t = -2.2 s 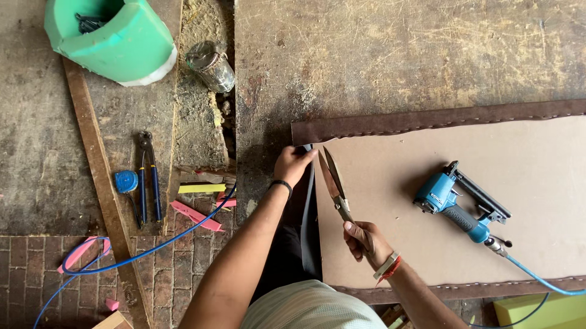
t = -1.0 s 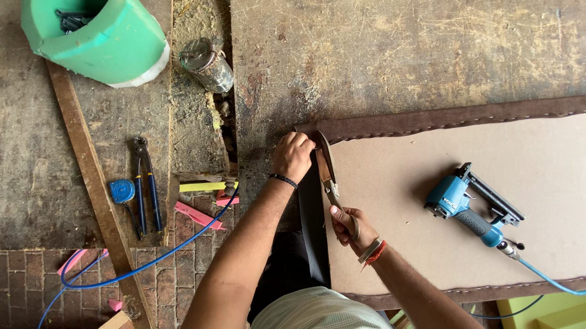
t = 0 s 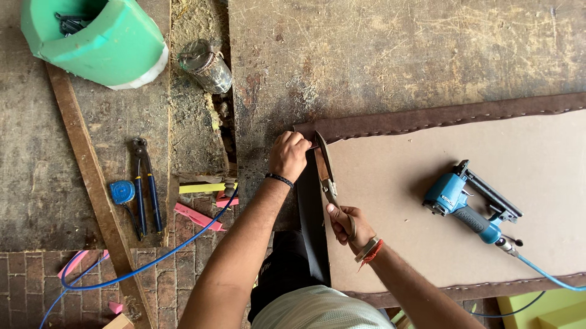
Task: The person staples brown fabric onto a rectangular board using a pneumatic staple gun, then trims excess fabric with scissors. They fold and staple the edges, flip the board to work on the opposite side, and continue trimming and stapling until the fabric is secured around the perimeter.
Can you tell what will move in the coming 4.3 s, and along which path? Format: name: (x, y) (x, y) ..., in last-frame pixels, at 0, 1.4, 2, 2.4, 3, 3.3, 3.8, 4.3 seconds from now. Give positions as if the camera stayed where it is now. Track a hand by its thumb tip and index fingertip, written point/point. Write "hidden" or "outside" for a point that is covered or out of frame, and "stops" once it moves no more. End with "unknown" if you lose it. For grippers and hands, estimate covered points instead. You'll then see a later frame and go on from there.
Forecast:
large metal scissors: (330, 187) (328, 138) (386, 210) (371, 210) (338, 201) (336, 204) (363, 240) (337, 255)
small grey-backed fabric scrap: hidden (313, 112) hidden hidden (246, 227) stops
left hand: (306, 142)/(308, 144) (302, 102)/(300, 100) (300, 252)/(284, 229) (323, 257)/(314, 254) (315, 252)/(308, 250) (312, 252)/(306, 250) (309, 257)/(302, 254) (302, 253)/(298, 250)
right hand: (327, 204)/(338, 221) (338, 158)/(357, 149) (408, 230)/(412, 212) (396, 225)/(386, 204) (353, 205)/(343, 195) (353, 211)/(341, 200) (381, 254)/(379, 236) (355, 286)/(364, 264)

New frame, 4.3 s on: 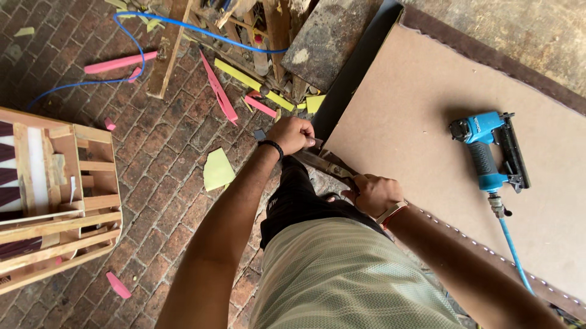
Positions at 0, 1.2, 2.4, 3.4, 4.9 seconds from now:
large metal scissors: (337, 171) (346, 21) stops
blue pneumatic staple gun: (489, 148) (489, 148) (489, 148) (484, 201) (453, 172)
board covered in brown fabric: (462, 146) (472, 157) (448, 206) (481, 211) (476, 203)
small dark brown fabric scrap: (314, 143) (290, 137) stops
left hand: (313, 143)/(311, 138) (340, 123)/(334, 127) (342, 164)/(352, 173) (359, 160)/(361, 133) (344, 167)/(356, 173)
right hand: (340, 193)/(357, 187) (356, 68)/(358, 74) (328, 163)/(330, 179) (454, 218)/(494, 196) (430, 184)/(440, 167)

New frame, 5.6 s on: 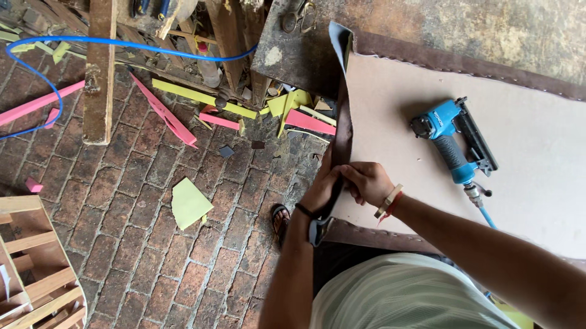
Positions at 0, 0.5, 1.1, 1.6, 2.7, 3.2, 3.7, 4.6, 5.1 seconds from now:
blue pneumatic staple gun: (453, 137) (449, 117) (380, 149) (409, 126) (417, 151) (417, 151) (417, 151) (417, 151) (421, 126)
board covered in brown fabric: (467, 155) (475, 150) (485, 153) (479, 153) (431, 130) (436, 131) (437, 137) (434, 133) (451, 135)
left hand: (339, 168)/(335, 144) (350, 154)/(333, 120) (353, 155)/(331, 119) (328, 173)/(329, 150) (306, 185)/(310, 178) (318, 185)/(312, 174) (318, 193)/(308, 178) (319, 187)/(325, 182) (321, 185)/(322, 180)
right hand: (345, 166)/(343, 182) (425, 142)/(456, 104) (373, 154)/(384, 153) (401, 145)/(411, 126) (299, 191)/(291, 193) (314, 191)/(309, 196) (312, 182)/(325, 194) (330, 190)/(345, 199) (404, 142)/(429, 95)

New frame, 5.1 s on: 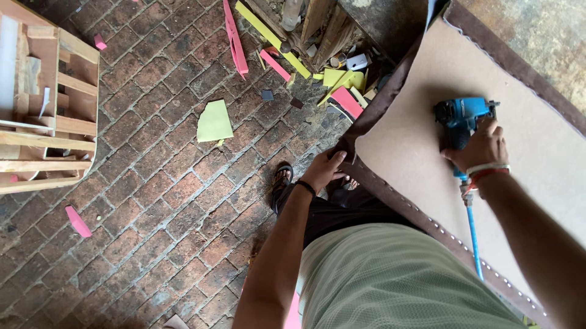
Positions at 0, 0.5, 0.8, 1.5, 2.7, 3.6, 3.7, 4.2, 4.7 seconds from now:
blue pneumatic staple gun: (465, 126) (384, 171) (371, 164) (427, 139) (462, 156) (394, 126) (391, 131) (383, 140) (372, 148)
board covered in brown fabric: (485, 160) (491, 171) (485, 171) (479, 183) (498, 171) (501, 177) (500, 181) (487, 178) (487, 180)
left hand: (343, 152)/(345, 151) (344, 154)/(344, 149) (345, 153)/(347, 145) (334, 142)/(347, 147) (367, 151)/(363, 126) (370, 153)/(360, 115) (371, 155)/(361, 117) (346, 142)/(354, 137) (345, 144)/(353, 138)
right hand: (437, 151)/(485, 118) (390, 183)/(389, 173) (379, 175)/(382, 171) (419, 167)/(431, 144) (392, 150)/(392, 151) (397, 144)/(406, 147) (394, 148)/(403, 149) (383, 158)/(393, 159) (378, 166)/(388, 167)

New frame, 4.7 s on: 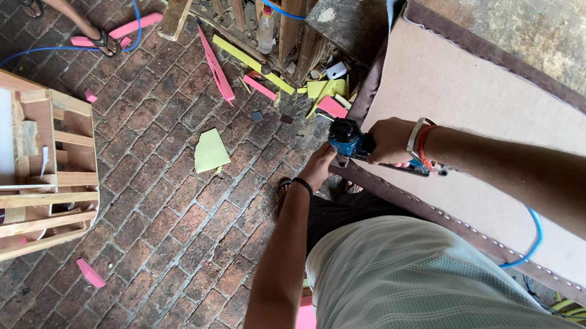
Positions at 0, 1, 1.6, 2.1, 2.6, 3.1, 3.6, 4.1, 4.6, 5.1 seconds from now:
blue pneumatic staple gun: (359, 144) (498, 163) (520, 180) (481, 176) (479, 164) stops
board covered in brown fabric: (476, 155) (505, 172) (481, 192) (445, 221) (434, 188) (425, 164) (424, 165) (423, 160) (425, 166) (437, 193)
left hand: (335, 146)/(342, 140) (374, 96)/(370, 104) (358, 127)/(356, 145) (329, 177)/(339, 192) (361, 93)/(378, 91) (356, 101)/(359, 106) (355, 91)/(360, 104) (359, 88)/(384, 87) (360, 96)/(365, 105) (367, 105)/(374, 105)
right hand: (368, 160)/(378, 160) (475, 178)/(497, 150) (497, 191)/(521, 171) (460, 192)/(481, 171) (368, 101)/(372, 86) (359, 101)/(370, 92) (346, 99)/(356, 117) (369, 102)/(366, 120) (361, 101)/(367, 104) (400, 120)/(399, 122)

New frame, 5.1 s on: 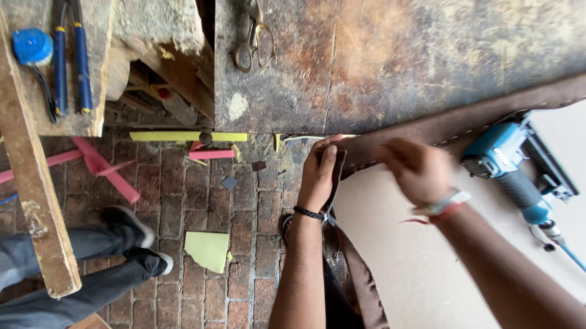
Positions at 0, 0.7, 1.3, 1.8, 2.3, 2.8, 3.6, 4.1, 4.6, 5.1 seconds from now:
blue pneumatic staple gun: (516, 168) (407, 159) (412, 166) (426, 163) (381, 147) (367, 149) (469, 136) (468, 146) (465, 123) (373, 153)
board covered in brown fabric: (481, 219) (519, 225) (503, 229) (507, 225) (494, 222) (500, 228) (501, 215) (486, 218) (500, 214) (513, 216)
left hand: (334, 148)/(340, 139) (342, 137)/(345, 130) (327, 138)/(346, 126) (326, 153)/(339, 129) (355, 161)/(324, 134) (364, 163)/(326, 129) (337, 158)/(357, 149) (332, 171)/(345, 154) (356, 169)/(321, 141) (358, 165)/(334, 134)
right hand: (384, 153)/(383, 153) (410, 188)/(424, 188) (406, 192)/(423, 199) (427, 190)/(445, 200) (401, 174)/(414, 168) (395, 171)/(407, 170) (426, 171)/(442, 151) (350, 179)/(361, 197) (430, 159)/(471, 107) (392, 167)/(402, 154)

